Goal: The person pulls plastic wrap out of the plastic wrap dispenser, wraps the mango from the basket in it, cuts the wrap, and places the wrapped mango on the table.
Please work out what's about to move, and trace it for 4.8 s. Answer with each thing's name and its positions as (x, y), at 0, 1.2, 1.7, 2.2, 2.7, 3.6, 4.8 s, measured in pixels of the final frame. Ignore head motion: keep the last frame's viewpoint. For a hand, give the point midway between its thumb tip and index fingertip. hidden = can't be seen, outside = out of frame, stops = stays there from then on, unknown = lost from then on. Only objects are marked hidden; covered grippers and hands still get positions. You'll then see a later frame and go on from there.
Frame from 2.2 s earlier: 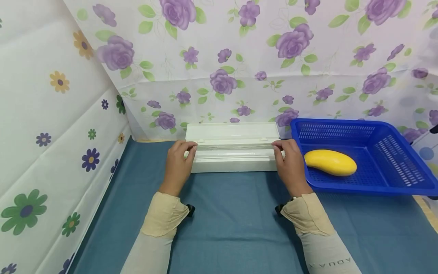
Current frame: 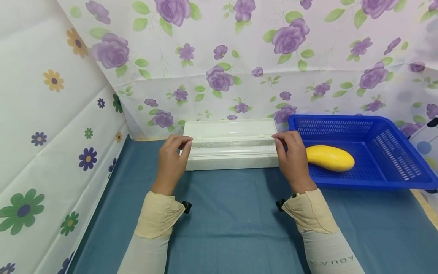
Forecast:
right hand: (271, 138) (275, 136) (276, 135) (277, 134) (279, 133) (281, 132) (284, 131)

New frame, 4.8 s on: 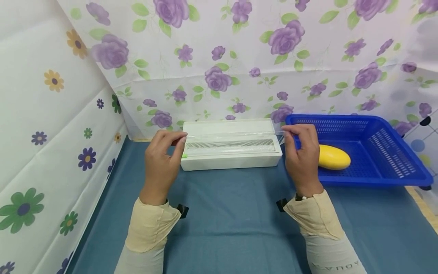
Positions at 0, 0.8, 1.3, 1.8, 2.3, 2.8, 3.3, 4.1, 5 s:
clear plastic wrap sheet: (233, 140) (235, 147) (235, 159) (235, 169) (234, 180) (235, 185) stops
left hand: (184, 136) (183, 148) (184, 171) (182, 188) (186, 205) (189, 211) (189, 212) (192, 209) (195, 205)
right hand: (281, 129) (285, 141) (285, 156) (285, 172) (283, 191) (280, 204) (277, 211) (273, 208) (294, 183)

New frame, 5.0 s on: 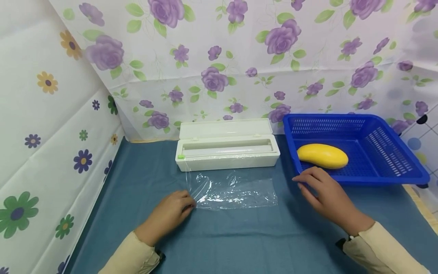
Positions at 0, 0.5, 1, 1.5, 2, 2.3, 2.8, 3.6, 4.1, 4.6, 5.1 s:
yellow mango: (323, 156) (323, 156) (323, 156) (323, 156) (320, 154) (320, 154) (319, 154) (317, 154) (317, 153) (318, 151) (320, 147)
right hand: (291, 182) (302, 169) (313, 161) (318, 153) (319, 150) (318, 149) (318, 151) (317, 154) (318, 154) (319, 152) (320, 149)

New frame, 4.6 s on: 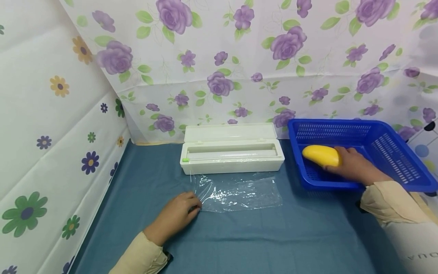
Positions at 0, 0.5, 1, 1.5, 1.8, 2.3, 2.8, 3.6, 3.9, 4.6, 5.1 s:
yellow mango: (323, 156) (325, 152) (327, 149) (326, 145) (324, 144) (320, 144) (313, 145) (300, 149) (296, 150) (283, 154) (269, 161)
right hand: (324, 157) (325, 154) (327, 152) (324, 147) (321, 146) (318, 146) (310, 147) (298, 149) (294, 150) (282, 154) (269, 161)

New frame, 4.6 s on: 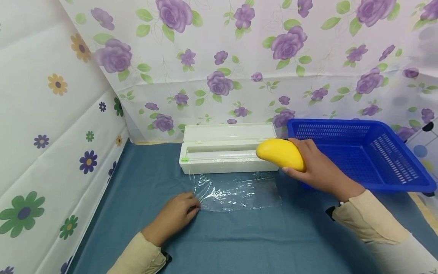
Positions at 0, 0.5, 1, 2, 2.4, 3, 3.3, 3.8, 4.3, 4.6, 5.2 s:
yellow mango: (283, 154) (268, 161) (261, 166) (240, 175) (236, 178) stops
clear plastic wrap sheet: (235, 192) (235, 192) (235, 192) (233, 196) (231, 197) (228, 198) (229, 198) (228, 198) (230, 198) (229, 198) (227, 196)
right hand: (282, 154) (268, 161) (260, 166) (240, 175) (235, 178) (232, 179) (232, 180) (233, 181) (235, 181) (233, 192) (231, 203)

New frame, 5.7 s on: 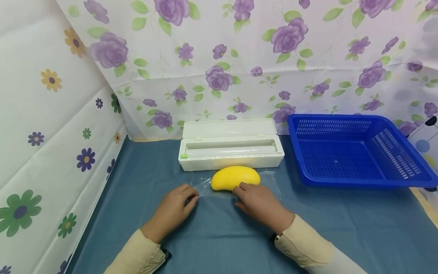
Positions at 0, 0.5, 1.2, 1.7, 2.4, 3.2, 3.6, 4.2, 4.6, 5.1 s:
yellow mango: (235, 178) (235, 178) (233, 175) (233, 174) (231, 172) (230, 171) (231, 170) (233, 169) (234, 168) (234, 164)
clear plastic wrap sheet: (226, 193) (227, 190) (226, 183) (225, 179) (224, 173) (226, 170) (229, 168) (231, 166) (232, 165) (234, 162)
left hand: (197, 196) (196, 195) (195, 191) (195, 185) (193, 173) (217, 182) (228, 177) (228, 171) (229, 169) (229, 165)
right hand: (233, 199) (236, 194) (236, 186) (235, 183) (233, 176) (232, 169) (232, 166) (231, 161) (233, 157) (235, 167)

